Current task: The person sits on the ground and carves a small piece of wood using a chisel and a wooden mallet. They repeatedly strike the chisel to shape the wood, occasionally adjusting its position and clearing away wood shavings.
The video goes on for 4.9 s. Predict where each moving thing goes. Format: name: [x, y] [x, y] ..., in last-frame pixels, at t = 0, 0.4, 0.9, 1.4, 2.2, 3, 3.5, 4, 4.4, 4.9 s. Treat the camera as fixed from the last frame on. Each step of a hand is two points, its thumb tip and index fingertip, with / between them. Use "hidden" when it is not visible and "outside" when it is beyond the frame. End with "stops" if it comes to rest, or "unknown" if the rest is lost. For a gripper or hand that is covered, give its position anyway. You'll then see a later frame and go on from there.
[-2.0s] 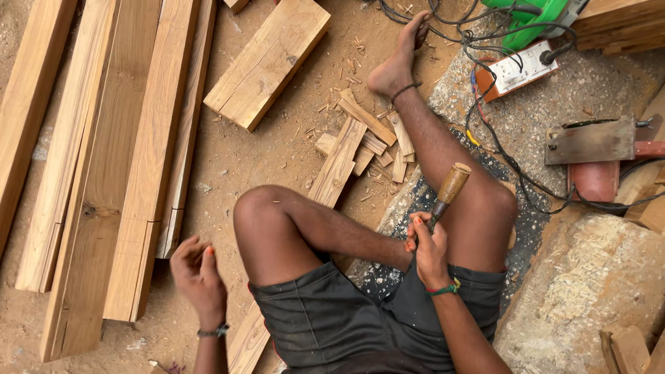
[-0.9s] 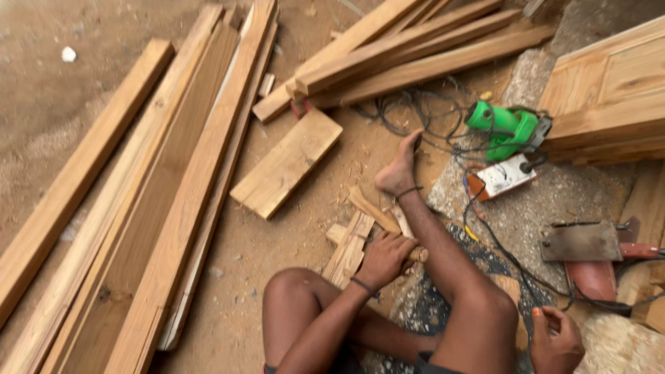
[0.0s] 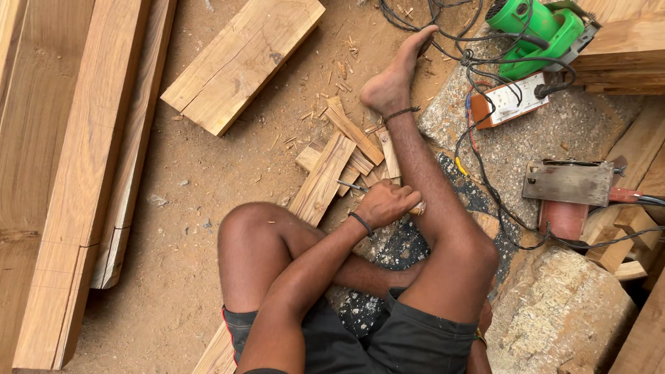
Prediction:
wooden-handled chisel: [400, 203] [399, 205] [394, 205] [386, 203] [346, 132] [367, 168] [354, 162] [376, 177] [373, 170] [380, 177]
wooden mallet: [485, 228] [507, 245] outside [453, 229] [470, 259] [443, 293] [502, 304] [510, 296] [512, 298] [502, 290]
left hand: [407, 203]/[407, 200] [408, 203]/[407, 202] [400, 207]/[401, 204] [398, 206]/[399, 202] [371, 138]/[364, 128] [378, 187]/[374, 173] [372, 181]/[361, 169] [387, 199]/[385, 173] [384, 191]/[380, 170] [389, 195]/[388, 168]
right hand: [460, 285]/[482, 276] [493, 274]/[504, 272] [614, 309]/[651, 314] [431, 272]/[473, 252] [444, 291]/[455, 279] [452, 338]/[480, 315] [475, 338]/[474, 336] [480, 330]/[479, 327] [483, 330]/[483, 329] [472, 326]/[478, 333]

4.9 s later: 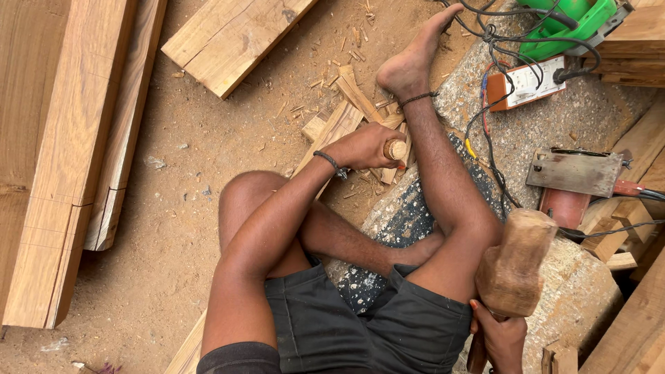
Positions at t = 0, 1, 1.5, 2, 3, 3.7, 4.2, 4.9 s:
wooden-handled chisel: [394, 150] [385, 148] [388, 151] [386, 150] [381, 148] [376, 148] [366, 146] hidden
wooden mallet: [514, 270] [447, 164] [645, 250] [402, 195] [487, 151] [640, 173] [536, 169] [509, 166]
left hand: [403, 169]/[403, 140] [393, 170]/[395, 146] [402, 171]/[401, 144] [393, 157]/[396, 153] [392, 165]/[392, 148] [391, 166]/[381, 155] [380, 167]/[376, 153] [358, 163]/[354, 155]
right hand: [474, 302]/[478, 309] [435, 215]/[479, 193] [572, 222]/[619, 215] [408, 219]/[453, 195] [445, 187]/[522, 168] [505, 201]/[597, 194] [467, 193]/[534, 176] [444, 189]/[490, 168]

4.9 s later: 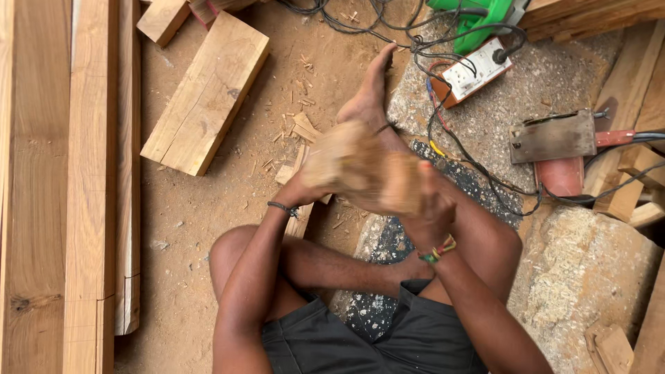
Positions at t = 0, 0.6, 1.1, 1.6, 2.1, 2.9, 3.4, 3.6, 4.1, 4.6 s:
wooden-handled chisel: hidden hidden [318, 180] [183, 199] [323, 262] [385, 253] [444, 237] [427, 246] [435, 247] [420, 246]
wooden mallet: [366, 171] [349, 200] [352, 182] [513, 172] [516, 277] stops
long narrow wooden plank being carved: [298, 221] [298, 221] [298, 221] [298, 221] [298, 221] [298, 221] outside [309, 202] [319, 210] [278, 216]
left hand: [337, 195]/[333, 189] [331, 185]/[331, 173] [327, 191]/[330, 181] [205, 171]/[197, 182] [357, 243]/[341, 249] [286, 345]/[252, 339] [295, 361]/[263, 352] [295, 360]/[262, 348] outside/[242, 357] [221, 365]/[205, 360]
right hand: [396, 199]/[412, 170] [395, 201]/[390, 177] [376, 224]/[391, 181] [490, 218]/[496, 203] [370, 60]/[370, 63] [364, 113]/[363, 106] [398, 181]/[411, 170] [410, 263]/[402, 262] [417, 255]/[408, 254] [415, 256]/[400, 252]

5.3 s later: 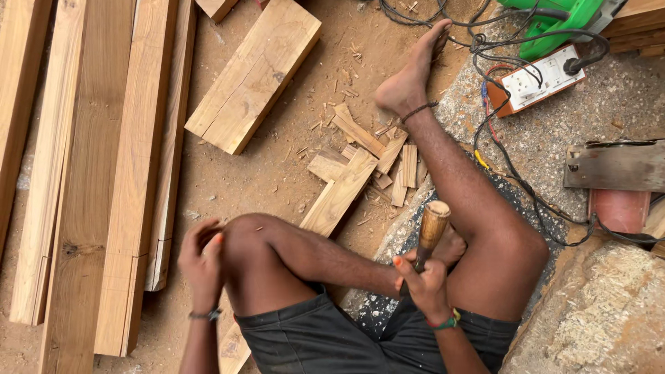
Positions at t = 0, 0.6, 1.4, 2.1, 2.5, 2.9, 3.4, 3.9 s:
wooden-handled chisel: [428, 239] [342, 122] [323, 121] [298, 123] [285, 124] [344, 135] [337, 149] [351, 152]
left hand: [221, 239]/[216, 225] [347, 125]/[349, 118] [343, 121]/[337, 125] [347, 141]/[343, 131] [305, 118]/[296, 113] [360, 144]/[355, 119] [358, 158]/[348, 156] [373, 160]/[361, 158]
right hand: [399, 258]/[399, 265] [350, 161]/[361, 157] [348, 114]/[359, 103] [208, 81]/[240, 70] [368, 78]/[385, 73] [387, 56]/[437, 6] [402, 64]/[450, 5] [397, 35]/[445, 17]

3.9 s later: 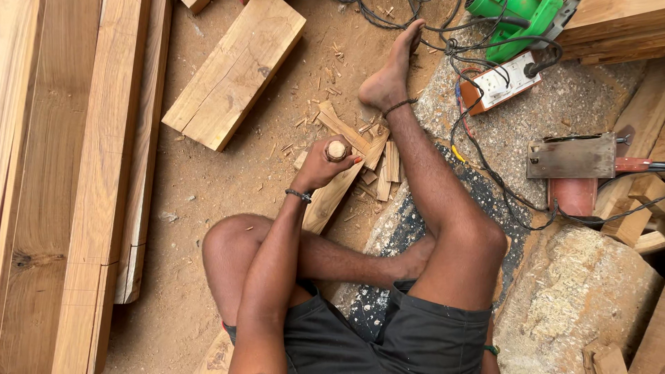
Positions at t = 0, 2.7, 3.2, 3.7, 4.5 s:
wooden-handled chisel: [336, 152] [332, 137] [331, 147] [342, 150] [336, 154]
wooden mallet: hidden [501, 245] [620, 230] [458, 129] [417, 115]
right hand: [377, 39]/[421, 24] [366, 61]/[411, 19] [358, 55]/[411, 17] [426, 179]/[492, 143] [417, 168]/[460, 134]

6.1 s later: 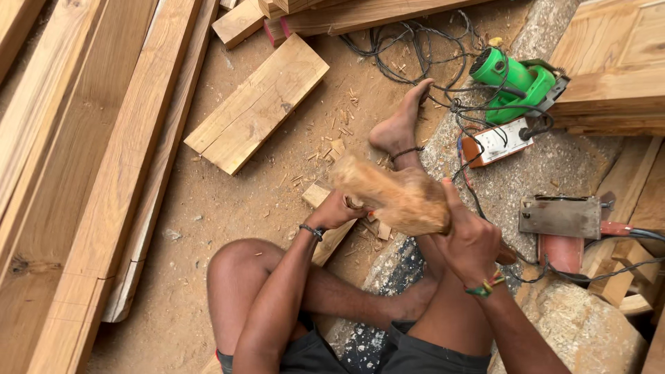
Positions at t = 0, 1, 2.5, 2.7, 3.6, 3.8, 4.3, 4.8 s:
wooden-handled chisel: [353, 202] hidden [365, 185] [376, 190] [383, 196] [389, 214] [353, 182] [368, 182]
wooden mallet: [397, 197] [385, 215] [455, 215] [464, 212] [432, 221] [432, 218] [427, 219] [421, 219]
left hand: [370, 218]/[366, 205] [365, 219]/[367, 208] [384, 194]/[377, 187] [390, 199]/[381, 191] [395, 212]/[389, 202] [393, 226]/[389, 214] [374, 191]/[365, 187] [383, 195]/[377, 186]
right hand: [427, 228]/[453, 182] [420, 232]/[436, 195] [432, 250]/[484, 224] [437, 248]/[472, 228] [423, 257]/[471, 228] [423, 254]/[472, 227] [423, 256]/[469, 227] [420, 256]/[465, 226]

